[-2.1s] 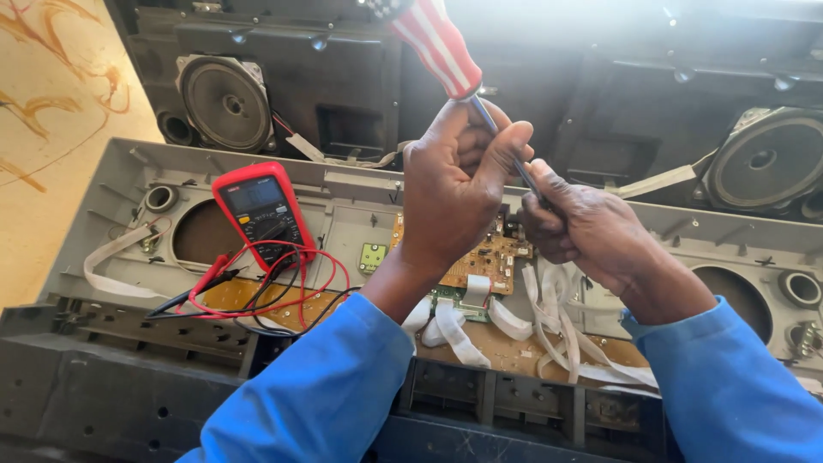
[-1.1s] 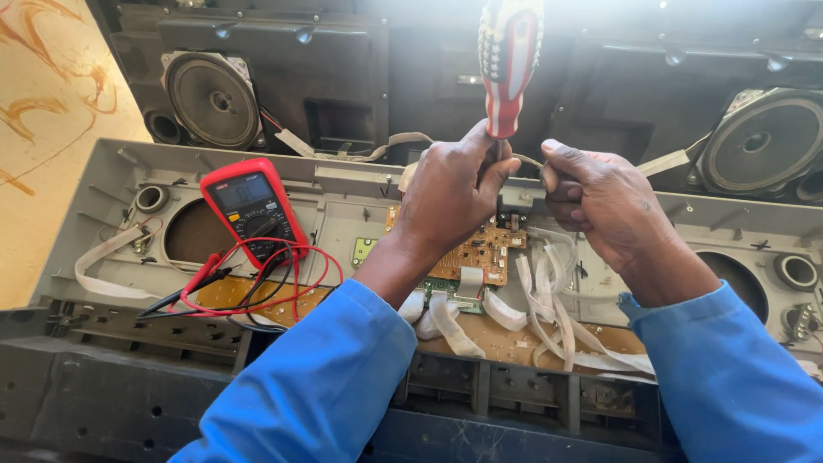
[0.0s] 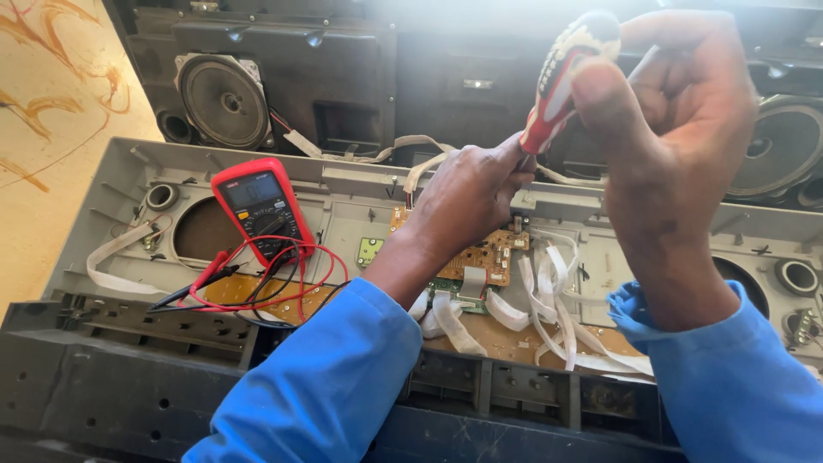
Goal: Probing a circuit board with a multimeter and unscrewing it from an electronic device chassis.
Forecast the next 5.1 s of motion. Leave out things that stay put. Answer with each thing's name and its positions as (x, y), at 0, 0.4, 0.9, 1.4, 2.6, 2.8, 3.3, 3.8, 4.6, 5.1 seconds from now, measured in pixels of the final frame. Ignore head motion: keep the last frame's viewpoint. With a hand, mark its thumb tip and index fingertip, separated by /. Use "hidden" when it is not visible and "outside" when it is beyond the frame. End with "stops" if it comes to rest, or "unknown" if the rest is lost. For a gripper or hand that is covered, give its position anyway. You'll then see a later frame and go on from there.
screwdriver with stars-and-stripes handle: (553, 105) (558, 114) (567, 100) (561, 102) (564, 81) (563, 83) (496, 68) (406, 38) (432, 82) (450, 94)
left hand: (518, 174)/(537, 149) (522, 179)/(541, 140) (530, 164)/(531, 171) (539, 156)/(540, 148) (537, 164)/(531, 156) (545, 169)/(512, 156) (524, 133)/(520, 131) (453, 80)/(445, 65) (466, 140)/(460, 132) (477, 148)/(471, 142)
right hand: (585, 66)/(623, 68) (585, 1)/(600, 103) outside/(664, 53) (605, 24)/(577, 95) (497, 92)/(536, 106) (493, 95)/(539, 114) (577, 66)/(535, 136) (481, 137)/(511, 191) (502, 145)/(492, 167) (491, 133)/(486, 165)

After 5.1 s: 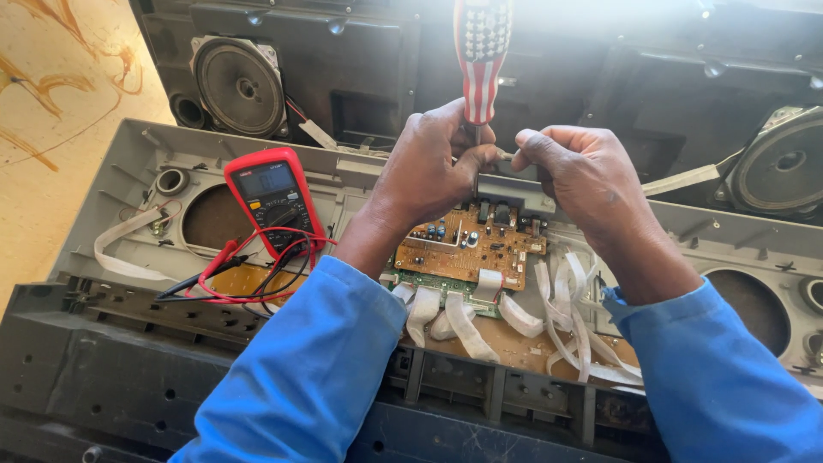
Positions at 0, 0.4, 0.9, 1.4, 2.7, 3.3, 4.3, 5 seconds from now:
screwdriver with stars-and-stripes handle: (480, 90) (486, 91) (503, 89) (506, 92) (529, 101) (549, 90) (528, 92) (542, 67)
left hand: (504, 148)/(498, 142) (503, 151)/(499, 143) (507, 163)/(506, 150) (500, 159)/(498, 150) (511, 167)/(514, 170) (523, 164)/(506, 163) (517, 156)/(495, 156) (504, 157)/(515, 141)
right hand: (519, 133)/(511, 166) (520, 122)/(510, 162) (524, 109)/(516, 135) (525, 101)/(520, 101) (553, 59)/(517, 61) outside/(605, 28) (526, 37)/(529, 81) (467, 72)/(509, 92)

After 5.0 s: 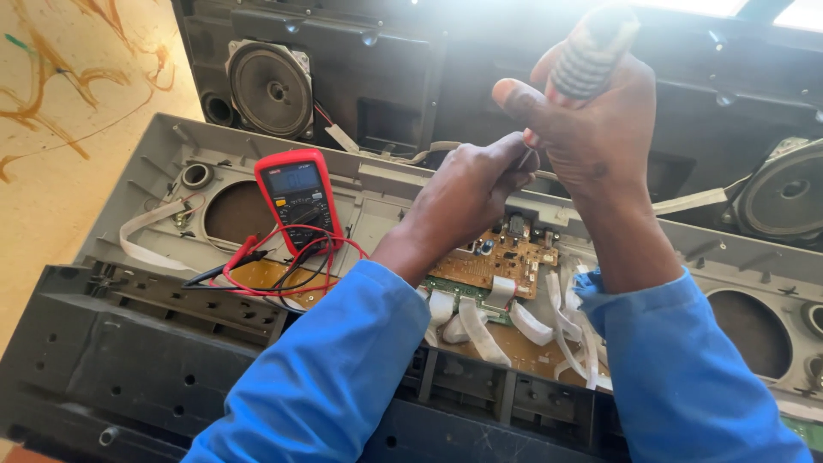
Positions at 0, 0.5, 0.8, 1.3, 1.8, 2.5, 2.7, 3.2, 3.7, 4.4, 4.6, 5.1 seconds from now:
screwdriver with stars-and-stripes handle: (568, 87) (518, 83) (442, 48) (373, 69) (402, 106) (432, 115) (441, 109) (461, 104) (450, 77) (463, 83) (441, 73) (350, 72)
left hand: (525, 170)/(537, 155) (522, 148)/(500, 144) (491, 99)/(477, 116) (420, 121)/(414, 126) (430, 161)/(428, 160) (441, 176)/(439, 172) (447, 171)/(442, 164) (457, 171)/(449, 162) (463, 164)/(430, 166) (464, 173)/(432, 173) (449, 160)/(438, 154) (402, 115)/(406, 122)
right hand: (497, 88)/(537, 109) (585, 54)/(554, 79) (500, 129)/(486, 207) (485, 162)/(485, 188) (481, 169)/(457, 175) (436, 42)/(464, 81) (448, 30)/(483, 94) (472, 28)/(446, 120) (397, 92)/(417, 104) (406, 93)/(422, 110) (407, 74)/(426, 99) (436, 150)/(445, 214)

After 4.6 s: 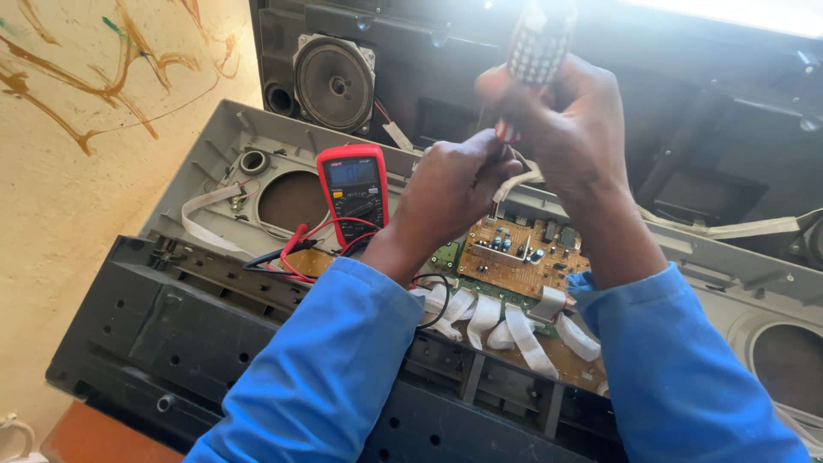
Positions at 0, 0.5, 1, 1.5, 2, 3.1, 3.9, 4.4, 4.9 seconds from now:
screwdriver with stars-and-stripes handle: (525, 77) (432, 70) (415, 71) (474, 101) (431, 83) (498, 111) (512, 111) (515, 117) (528, 138)
left hand: (518, 164)/(505, 158) (486, 117)/(486, 123) (469, 119)/(464, 124) (496, 165)/(492, 168) (477, 132)/(476, 134) (509, 184)/(505, 187) (503, 189)/(501, 196) (509, 197)/(501, 196) (506, 203)/(509, 199)
right hand: (497, 76)/(509, 103) (503, 153)/(505, 219) (516, 159)/(529, 198) (522, 183)/(494, 185) (485, 223)/(485, 242) (549, 144)/(518, 152) (525, 66)/(565, 111) (540, 35)/(515, 126) (561, 29)/(526, 85)

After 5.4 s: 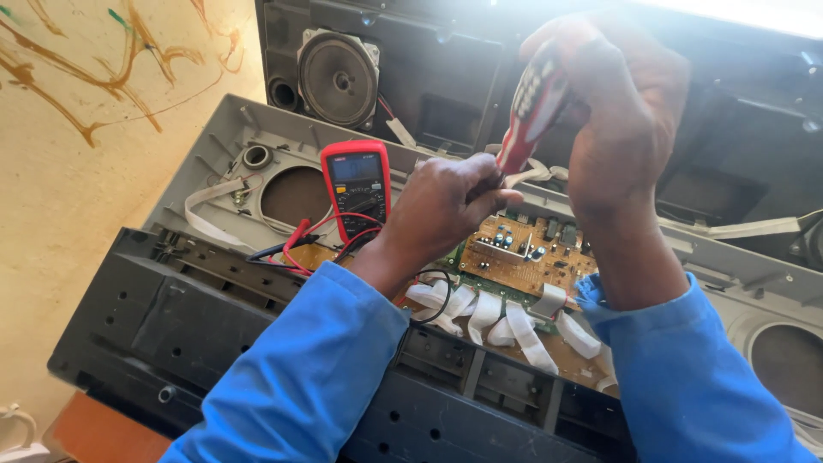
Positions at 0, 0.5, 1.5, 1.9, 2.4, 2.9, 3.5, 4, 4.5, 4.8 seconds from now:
screwdriver with stars-and-stripes handle: (527, 126) (528, 137) (529, 118) (535, 125) (542, 112) (543, 104) (479, 101) (489, 115) (408, 86) (398, 85)
left hand: (521, 198)/(498, 190) (530, 194)/(501, 186) (516, 185)/(508, 181) (508, 189)/(512, 184) (515, 193)/(504, 189) (524, 193)/(492, 184) (484, 174)/(490, 156) (476, 182)/(474, 186) (464, 136)/(454, 135) (454, 125)/(447, 126)
right hand: (569, 32)/(525, 68) (517, 29)/(549, 106) (555, 40)/(528, 123) (583, 67)/(576, 108) (499, 67)/(524, 129) (474, 111)/(505, 121) (467, 97)/(479, 135) (569, 38)/(522, 83) (467, 149)/(482, 214) (468, 162)/(496, 204)

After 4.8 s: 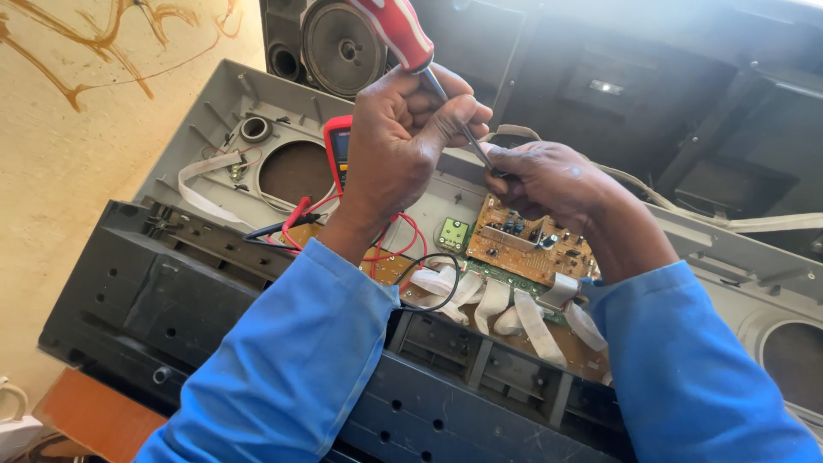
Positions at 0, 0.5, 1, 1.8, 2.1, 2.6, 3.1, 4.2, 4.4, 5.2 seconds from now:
screwdriver with stars-and-stripes handle: (413, 51) (402, 52) (381, 44) (508, 119) (514, 122) (548, 139) (535, 158) (553, 157) (564, 133) (548, 131)
left hand: (473, 100)/(465, 101) (469, 92)/(463, 95) (463, 91)/(459, 94) (511, 202)/(509, 197) (510, 205)/(510, 200) (508, 220)/(511, 221) (511, 228)/(499, 219) (517, 225)/(514, 215) (523, 226)/(493, 213) (522, 223)/(485, 209)
right hand: (480, 143)/(509, 189) (483, 129)/(509, 179) (529, 120)/(553, 167) (573, 163)/(542, 163) (565, 159)/(529, 176) (689, 77)/(629, 91) (636, 47)/(542, 83) (530, 85)/(541, 109) (492, 113)/(515, 123) (478, 137)/(519, 160)

